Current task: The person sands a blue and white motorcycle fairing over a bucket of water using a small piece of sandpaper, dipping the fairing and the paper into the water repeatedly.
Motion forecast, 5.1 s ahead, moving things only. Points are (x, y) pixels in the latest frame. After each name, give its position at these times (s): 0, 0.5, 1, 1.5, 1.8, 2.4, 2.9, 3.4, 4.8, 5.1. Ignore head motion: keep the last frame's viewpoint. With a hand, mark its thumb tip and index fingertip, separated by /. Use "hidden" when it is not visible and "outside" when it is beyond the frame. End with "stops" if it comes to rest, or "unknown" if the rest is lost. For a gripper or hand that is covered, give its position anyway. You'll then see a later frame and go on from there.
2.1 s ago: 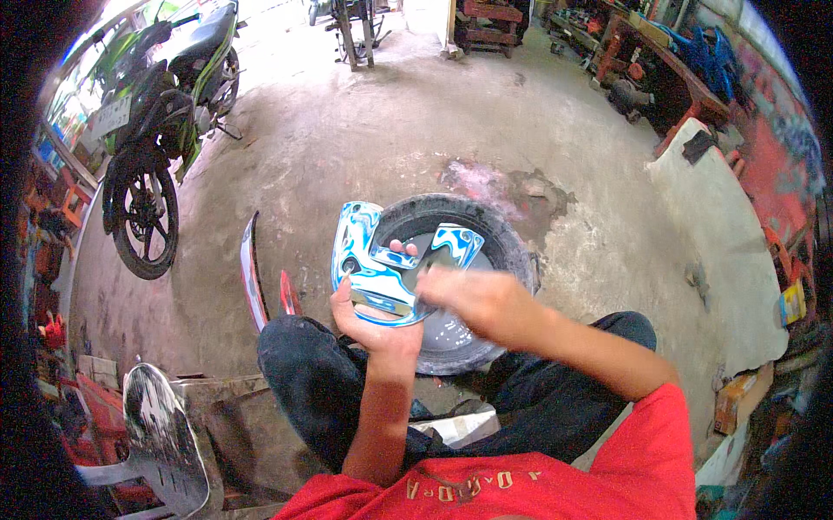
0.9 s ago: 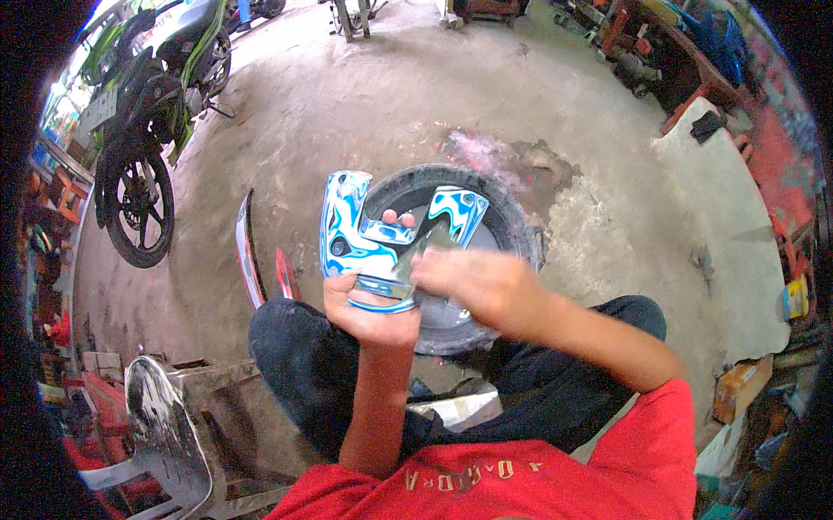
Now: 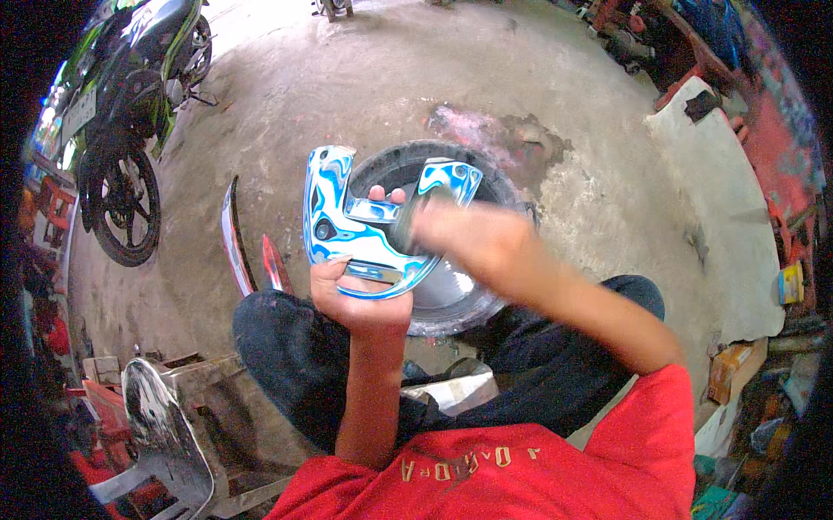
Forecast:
small grey piece of sandpaper: (411, 222) (406, 237) (446, 178) (425, 206) (424, 210) (414, 225) (412, 232) (436, 173) (433, 182) (447, 163)
right hand: (451, 243)/(421, 221) (447, 258)/(417, 231) (461, 212)/(440, 186) (454, 240)/(426, 220) (454, 243)/(426, 220) (451, 250)/(422, 226) (446, 261)/(413, 240) (457, 224)/(428, 194) (467, 214)/(438, 188) (464, 210)/(440, 180)

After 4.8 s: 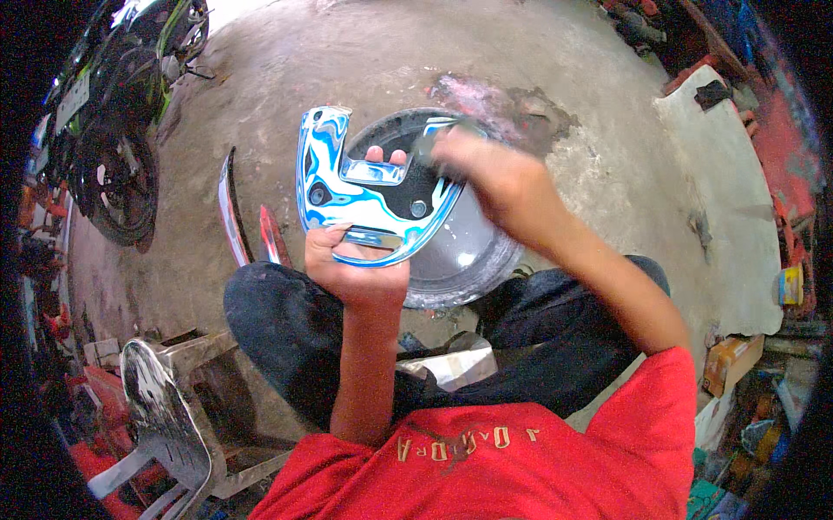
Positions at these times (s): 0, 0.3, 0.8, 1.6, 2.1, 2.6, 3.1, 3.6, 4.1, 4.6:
small grey piece of sandpaper: (433, 147) (448, 128) (407, 190) (406, 186) (444, 131) (398, 215) (412, 176) (448, 136) (402, 193) (398, 187)
right hand: (470, 182)/(439, 154) (466, 177)/(441, 145) (446, 219)/(417, 197) (445, 214)/(415, 191) (459, 176)/(435, 151) (451, 221)/(412, 202) (457, 198)/(425, 177) (465, 181)/(437, 154) (451, 220)/(413, 198) (441, 216)/(407, 187)

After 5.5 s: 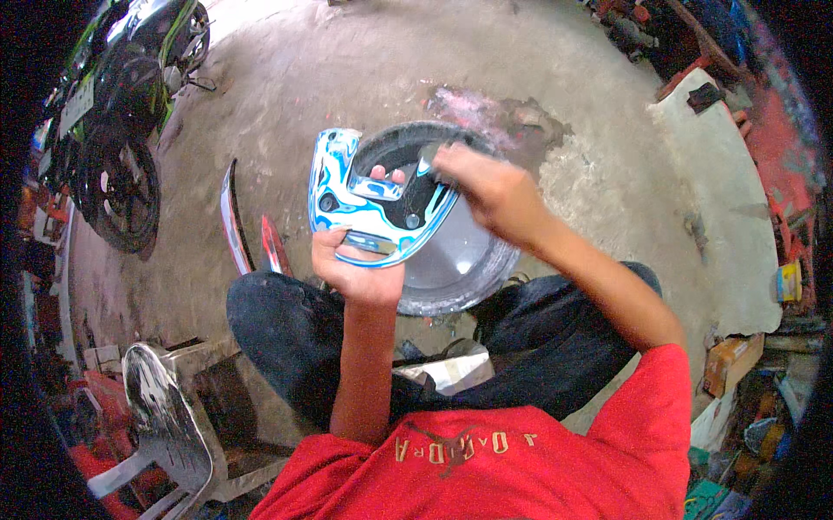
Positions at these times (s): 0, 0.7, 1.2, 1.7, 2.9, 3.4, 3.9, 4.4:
blue and white motorcycle fairing: (371, 216) (372, 216) (377, 215) (377, 216) (382, 210) (378, 213) (389, 217) (439, 240)
small grey piece of sandpaper: (433, 160) (411, 200) (451, 150) (417, 186) (422, 167) (445, 153) (420, 224) (440, 162)
left hand: (336, 227)/(347, 163) (339, 230)/(347, 166) (343, 228)/(345, 163) (344, 230)/(348, 164) (352, 230)/(343, 165) (342, 228)/(346, 158) (343, 185)/(396, 159) (364, 186)/(437, 171)
right hand: (463, 195)/(435, 168) (452, 221)/(422, 201) (469, 194)/(445, 168) (450, 224)/(421, 202) (451, 208)/(422, 183) (472, 205)/(441, 181) (441, 251)/(406, 224) (459, 212)/(426, 182)

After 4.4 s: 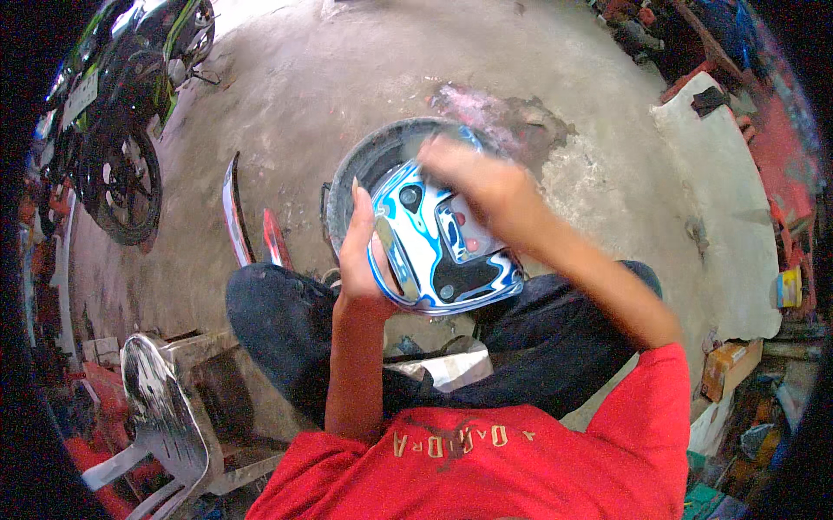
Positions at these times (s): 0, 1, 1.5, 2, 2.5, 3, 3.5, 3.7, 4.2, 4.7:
small grey piece of sandpaper: (431, 162) (446, 141) (425, 166) (408, 183) (421, 155) (442, 117) (420, 141) (401, 186) (422, 146) (441, 119)
left hand: (353, 186)/(427, 172) (374, 218)/(424, 185) (373, 242)/(409, 185) (377, 239)/(416, 191) (378, 254)/(405, 196) (394, 250)/(440, 188) (394, 253)/(418, 208) (391, 237)/(409, 208) (386, 246)/(403, 223) (411, 243)/(425, 222)
right hand: (449, 214)/(416, 183) (459, 193)/(433, 157) (451, 209)/(418, 178) (438, 216)/(408, 177) (449, 192)/(418, 161) (460, 176)/(433, 134) (449, 192)/(419, 155) (439, 218)/(399, 190) (452, 189)/(425, 157) (458, 178)/(431, 146)

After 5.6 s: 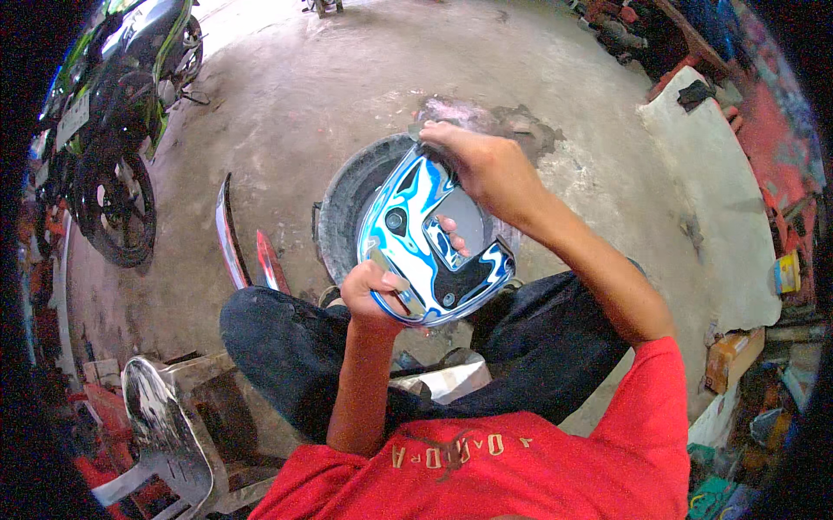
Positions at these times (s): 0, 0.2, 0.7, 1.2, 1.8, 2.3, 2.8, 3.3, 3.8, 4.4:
blue and white motorcycle fairing: (418, 256) (414, 254) (410, 268) (416, 255) (416, 255) (415, 254) (410, 257) (404, 266) (411, 259) (412, 257)
small grey piece of sandpaper: (424, 138) (389, 188) (380, 208) (428, 136) (418, 142) (415, 150) (392, 190) (382, 207) (405, 154) (403, 169)
left hand: (391, 286)/(411, 234) (380, 286)/(390, 229) (372, 279)/(407, 211) (387, 279)/(397, 243) (396, 272)/(424, 237) (367, 282)/(384, 228) (360, 290)/(390, 221) (371, 282)/(396, 211) (386, 272)/(399, 250) (363, 288)/(399, 216)
right hand: (441, 188)/(413, 159) (427, 221)/(393, 196) (423, 227)/(391, 202) (440, 176)/(417, 146) (433, 179)/(408, 147) (432, 199)/(402, 173) (421, 226)/(389, 197) (424, 224)/(388, 197) (440, 201)/(412, 169) (431, 210)/(400, 185)

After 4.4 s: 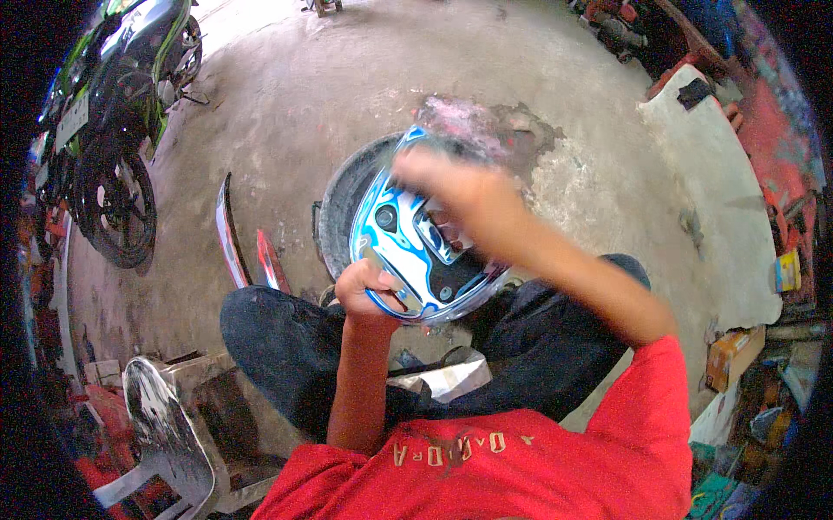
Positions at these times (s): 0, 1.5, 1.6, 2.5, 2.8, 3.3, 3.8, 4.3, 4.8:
small grey piece of sandpaper: (404, 165) (392, 182) (407, 157) (403, 153) (416, 142) (377, 197) (382, 192) (429, 147) (401, 167)
left hand: (364, 283)/(400, 212) (382, 267)/(411, 220) (385, 266)/(419, 214) (390, 266)/(404, 254) (381, 275)/(416, 209) (371, 268)/(401, 212) (376, 266)/(397, 215) (386, 273)/(424, 222) (382, 265)/(413, 213)
right hand: (431, 206)/(401, 181) (430, 206)/(398, 180) (438, 186)/(409, 161) (440, 188)/(411, 163) (442, 176)/(420, 152) (421, 224)/(392, 201) (408, 221)/(385, 204) (444, 180)/(422, 150) (435, 210)/(405, 175)

